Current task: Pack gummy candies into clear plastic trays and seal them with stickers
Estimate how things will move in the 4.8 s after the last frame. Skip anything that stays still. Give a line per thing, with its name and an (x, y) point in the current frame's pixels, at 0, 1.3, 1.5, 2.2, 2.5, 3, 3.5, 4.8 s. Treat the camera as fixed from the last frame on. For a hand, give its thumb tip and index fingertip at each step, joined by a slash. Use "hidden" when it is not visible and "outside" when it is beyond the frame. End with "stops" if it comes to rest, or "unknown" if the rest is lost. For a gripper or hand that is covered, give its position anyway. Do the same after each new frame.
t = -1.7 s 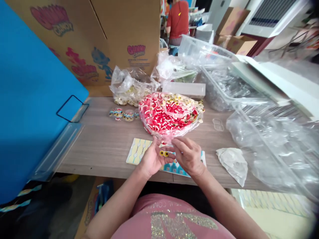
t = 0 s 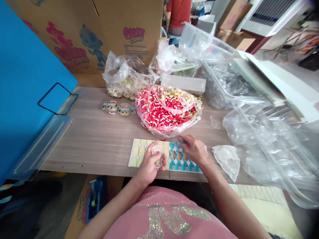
clear tray filled with gummies: (157, 155) (159, 148) (162, 149) (164, 149) (162, 151) (181, 144) (176, 140) (176, 145)
blue cartoon sticker: hidden (171, 155) (172, 154) (175, 157) (181, 156) (185, 134) (190, 137) (181, 145)
left hand: (164, 152)/(159, 144) (166, 145)/(160, 139) (168, 147)/(165, 141) (168, 150)/(168, 144) (168, 153)/(167, 141) (187, 158)/(185, 134) (176, 143)/(173, 144) (182, 143)/(178, 149)
right hand: (185, 143)/(182, 136) (174, 144)/(169, 145) (177, 144)/(172, 144) (177, 158)/(173, 158) (187, 152)/(188, 154) (193, 136)/(189, 133) (195, 137)/(195, 139) (184, 147)/(177, 138)

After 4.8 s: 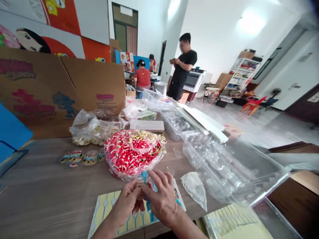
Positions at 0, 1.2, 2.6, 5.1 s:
clear tray filled with gummies: (142, 189) (139, 197) (126, 190) (86, 151)
small clear plastic tray: (178, 153) (178, 153) (178, 153) (151, 189)
blue cartoon sticker: (147, 188) (142, 202) (127, 193) (86, 151)
left hand: (146, 185)/(145, 193) (140, 197)/(139, 187) (124, 194)/(126, 184) (150, 182)/(150, 174)
right hand: (149, 189)/(141, 181) (143, 192)/(141, 195) (129, 195)/(127, 202) unknown

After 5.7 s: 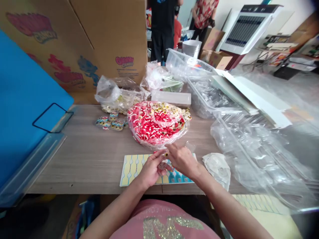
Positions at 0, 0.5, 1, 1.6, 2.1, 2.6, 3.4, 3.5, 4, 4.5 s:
small clear plastic tray: (163, 162) (153, 164) (150, 167) (148, 157) (152, 152) (156, 160) (161, 165) (163, 165) (154, 164) (162, 171)
clear plastic lid: (190, 147) (190, 147) (190, 147) (190, 147) (190, 147) (190, 147) (190, 147) (190, 146) (193, 142) (168, 164)
yellow eyes gummy: (165, 155) (158, 154) (156, 159) (153, 153) (155, 147) (155, 156) (160, 160) (162, 161) (157, 158) (168, 166)
red and white teeth gummy: hidden hidden hidden (165, 127) (153, 156) (152, 163) (156, 167) (156, 167) (152, 165) (159, 169)
left hand: (168, 155)/(169, 150) (157, 157)/(158, 150) (155, 157)/(158, 152) (149, 151)/(152, 145) (152, 146)/(154, 139) (154, 158)/(153, 148) (158, 161)/(159, 151) (159, 162)/(160, 152) (151, 156)/(157, 152) (161, 159)/(170, 159)
right hand: (170, 153)/(166, 151) (163, 157)/(160, 158) (162, 159)/(156, 159) (168, 129)/(166, 131) (156, 154)/(153, 155) (195, 153)/(191, 153) (201, 153)/(193, 150) (195, 149)/(190, 150) (196, 145)/(194, 147) (166, 159)/(162, 162)

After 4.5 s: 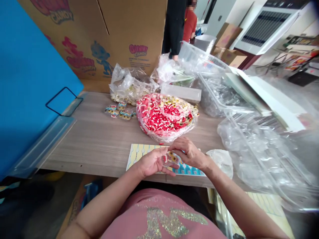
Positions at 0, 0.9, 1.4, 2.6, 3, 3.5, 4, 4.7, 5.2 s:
small clear plastic tray: (170, 159) (167, 170) (166, 163) (168, 152) (167, 151) (164, 150) (165, 152) (165, 153) (164, 154)
clear plastic lid: (173, 155) (168, 169) (167, 163) (168, 151) (168, 150) (164, 150) hidden hidden hidden
blue cartoon sticker: (175, 158) (175, 158) (175, 158) (178, 158) (199, 154) (169, 154) (170, 156) (168, 156) (167, 158)
yellow eyes gummy: (173, 157) (170, 170) (170, 163) (170, 150) (170, 151) hidden hidden hidden hidden
red and white teeth gummy: (165, 159) (163, 168) (162, 161) hidden hidden hidden hidden hidden hidden
left hand: (168, 149)/(175, 150) (168, 170)/(168, 169) (169, 164)/(169, 162) (170, 152)/(170, 149) (170, 153)/(169, 150) (165, 156)/(170, 151) (166, 156)/(170, 151) (165, 157)/(168, 152) (164, 158)/(167, 152)
right hand: (172, 149)/(167, 152) (171, 168)/(170, 167) (176, 150)/(171, 147) (180, 154)/(176, 155) (195, 151)/(194, 150) (172, 149)/(170, 149) (171, 148)/(170, 149) (171, 149)/(169, 150) (169, 150)/(167, 152)

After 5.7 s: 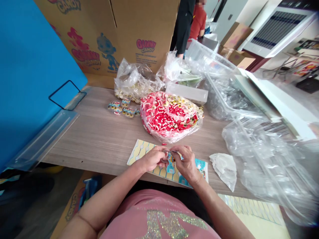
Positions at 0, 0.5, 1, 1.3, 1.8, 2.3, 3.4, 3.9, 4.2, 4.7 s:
small clear plastic tray: (168, 155) (167, 154) (166, 156) (166, 155) (167, 156) (170, 158) (165, 149) (158, 142) (155, 144) (154, 146)
clear plastic lid: hidden (167, 154) (167, 154) (167, 154) (167, 154) hidden hidden (158, 141) (155, 143) (154, 146)
blue cartoon sticker: (171, 159) (173, 155) (169, 158) (170, 158) (168, 159) (170, 162) (165, 151) (158, 144) (155, 146) (154, 149)
red and white teeth gummy: hidden hidden hidden hidden hidden hidden hidden (158, 146) (154, 149) (153, 152)
left hand: (167, 161)/(169, 155) (165, 159)/(169, 154) (165, 159)/(169, 155) (165, 159)/(168, 154) (171, 156)/(169, 155) (175, 157)/(169, 156) (166, 152)/(165, 150) (156, 140)/(153, 142) (154, 144)/(153, 143) (153, 144)/(151, 145)
right hand: (174, 151)/(171, 154) (176, 150)/(176, 151) (171, 151)/(169, 153) (172, 151)/(170, 153) (174, 152)/(177, 146) (175, 152)/(172, 153) unknown

